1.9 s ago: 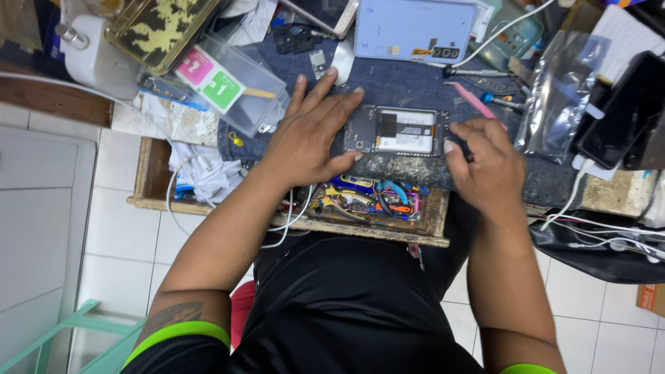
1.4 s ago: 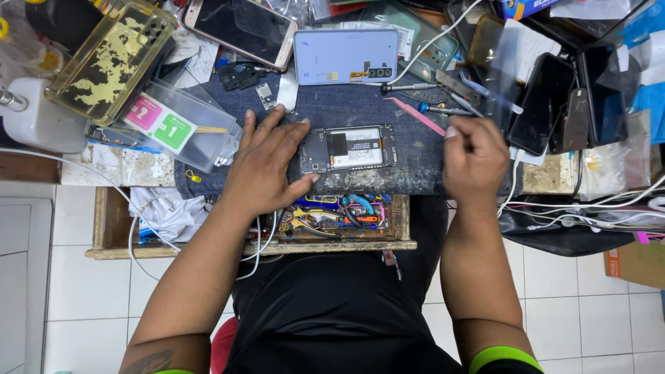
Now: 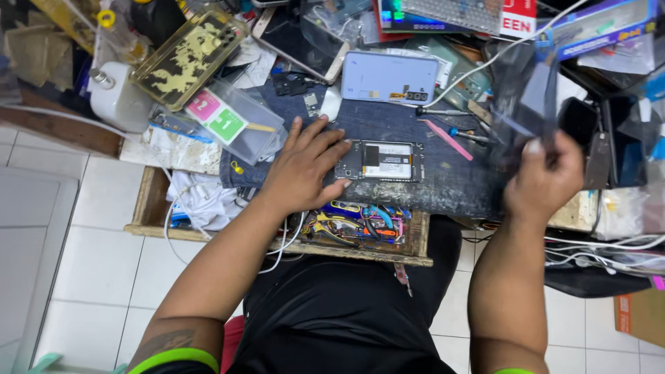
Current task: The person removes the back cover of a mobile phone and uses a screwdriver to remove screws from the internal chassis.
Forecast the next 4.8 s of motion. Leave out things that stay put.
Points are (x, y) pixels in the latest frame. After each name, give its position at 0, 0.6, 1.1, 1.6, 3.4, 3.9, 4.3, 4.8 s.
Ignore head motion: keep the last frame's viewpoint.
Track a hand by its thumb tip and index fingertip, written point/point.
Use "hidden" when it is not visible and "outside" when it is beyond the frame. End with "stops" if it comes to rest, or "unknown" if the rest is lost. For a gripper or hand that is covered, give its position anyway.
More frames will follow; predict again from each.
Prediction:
light blue phone back cover: (390, 78) (390, 78) (390, 78) (390, 78) hidden (407, 65) (401, 72) (393, 82)
silver screwdriver with red cap: hidden (494, 134) (494, 134) (494, 134) (494, 134) (494, 134) (496, 127) (511, 156)
left hand: (346, 182)/(347, 142) (345, 181)/(345, 151) (342, 181)/(343, 157) (336, 180)/(331, 178) unknown

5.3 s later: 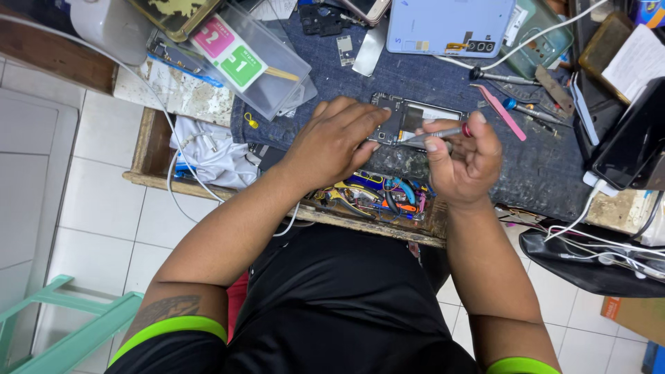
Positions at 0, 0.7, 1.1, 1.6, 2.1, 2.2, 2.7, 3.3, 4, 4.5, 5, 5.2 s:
silver screwdriver with red cap: (436, 134) (413, 135) (421, 132) (426, 122) (428, 110) (423, 113) (434, 110) (440, 108) (487, 114) (498, 126) (494, 129) (493, 130)
left hand: (374, 147)/(388, 112) (376, 146)/(392, 116) (405, 148)/(413, 136) (398, 122)/(406, 107) (365, 74)/(376, 74) (366, 75)/(377, 75) (365, 73)/(378, 73) (367, 78)/(379, 77) (386, 141)/(388, 135) (392, 127)/(393, 125) (387, 133)/(395, 123) (390, 129)/(400, 116)
right hand: (435, 142)/(479, 116) (406, 147)/(426, 131) (409, 133)/(427, 115) (414, 127)/(438, 101) (405, 126)/(436, 83) (401, 128)/(437, 83) (415, 127)/(453, 82) (414, 123)/(464, 77) (466, 120)/(531, 93) (475, 134)/(540, 108) stops

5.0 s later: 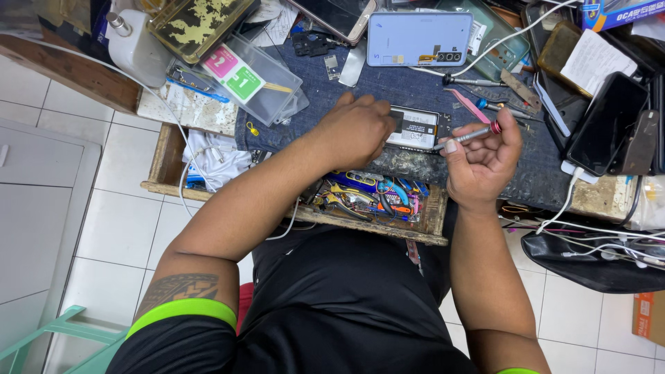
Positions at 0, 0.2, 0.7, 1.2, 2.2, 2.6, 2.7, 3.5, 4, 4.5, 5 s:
silver screwdriver with red cap: (470, 136) (469, 137) (471, 136) (457, 120) (379, 116) (362, 122) (368, 117) (362, 119) (365, 116) (362, 114) (390, 101)
left hand: (375, 144)/(382, 135) (378, 141)/(386, 130) (375, 44)/(379, 31) (350, 129)/(355, 99) (355, 148)/(365, 122) (361, 140)/(365, 122) (362, 138)/(362, 125) (365, 136)/(356, 128) (359, 140)/(359, 126) (335, 132)/(347, 116) (356, 146)/(354, 126)
right hand: (452, 142)/(500, 115) (451, 143)/(500, 114) (453, 142)/(503, 113) (440, 128)/(487, 100) (365, 127)/(389, 92) (359, 130)/(361, 100) (360, 128)/(366, 95) (360, 129)/(365, 97) (357, 128)/(363, 92) (357, 130)/(363, 88) (380, 116)/(411, 65)

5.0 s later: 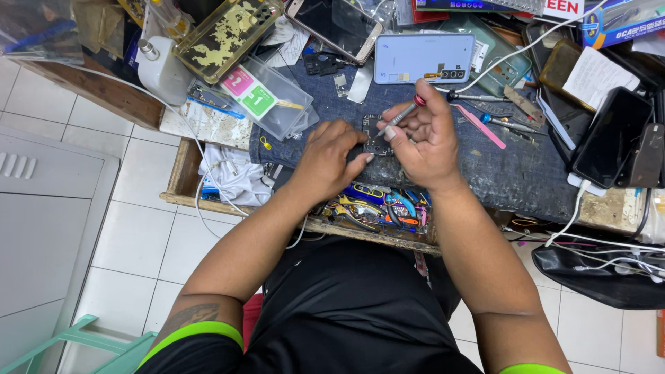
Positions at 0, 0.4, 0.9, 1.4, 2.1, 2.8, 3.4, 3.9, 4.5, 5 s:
silver screwdriver with red cap: (398, 117) (472, 98) (409, 123) (394, 128) (386, 127) (377, 125) (380, 128) (384, 116) (423, 96) (459, 82)
left hand: (366, 161)/(363, 141) (383, 100)/(374, 100) (363, 121)/(372, 111) (363, 145)/(373, 138) (396, 165)/(395, 154) (377, 153)/(372, 141) (372, 149)/(367, 137) (356, 138)/(363, 129) (366, 147)/(366, 142) (370, 111)/(366, 102)
right hand: (389, 132)/(418, 85) (450, 106)/(510, 72) (397, 135)/(429, 97) (385, 138)/(411, 104) (390, 159)/(396, 130) (372, 145)/(379, 111) (375, 144)/(380, 110) (370, 136)/(388, 88) (406, 112)/(444, 68) (437, 94)/(487, 53)

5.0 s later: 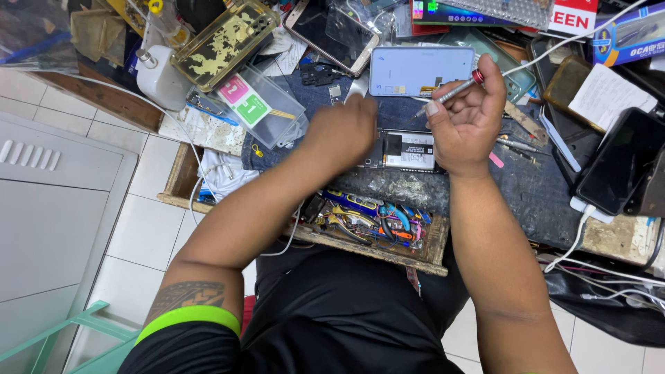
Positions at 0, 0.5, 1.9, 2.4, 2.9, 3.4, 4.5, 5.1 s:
silver screwdriver with red cap: (454, 92) (384, 123) hidden hidden (358, 139) (382, 113) (489, 74) (461, 81)
left hand: (366, 119)/(363, 109) (360, 83)/(359, 79) (360, 147)/(350, 136) (360, 151)/(358, 134) (353, 150)/(355, 133) (340, 147)/(349, 134) (357, 129)/(360, 119) (373, 66)/(376, 56)
right hand: (432, 103)/(483, 63) (376, 137)/(395, 94) (348, 148)/(343, 114) (348, 149)/(350, 115) (355, 142)/(358, 110) (372, 132)/(395, 83) (466, 83)/(533, 51) (441, 94)/(494, 55)

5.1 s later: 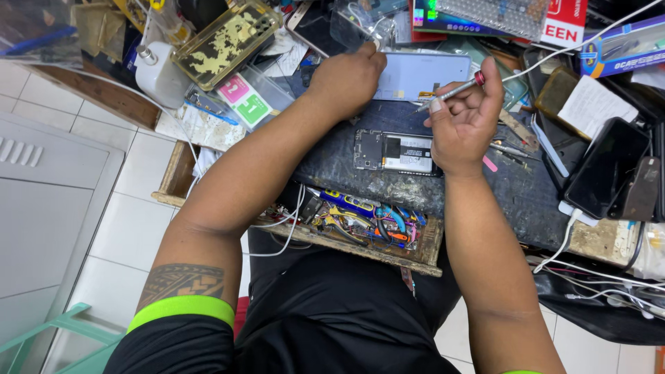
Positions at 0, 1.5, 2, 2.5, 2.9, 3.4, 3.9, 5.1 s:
silver screwdriver with red cap: (455, 91) (381, 129) (390, 128) (389, 124) (389, 121) (388, 116) (409, 113) (425, 101)
left hand: (371, 74)/(374, 65) (377, 139)/(384, 125) (381, 142)/(373, 129) (385, 140)/(379, 131) (381, 141)/(375, 133) (379, 140)/(377, 127) (360, 135)/(371, 124) (371, 93)/(378, 84)
right hand: (436, 103)/(486, 68) (375, 131)/(385, 100) (371, 139)/(391, 99) (381, 133)/(395, 98) (371, 135)/(389, 101) (378, 129)/(397, 88) (395, 129)/(423, 85) (410, 116)/(448, 73)

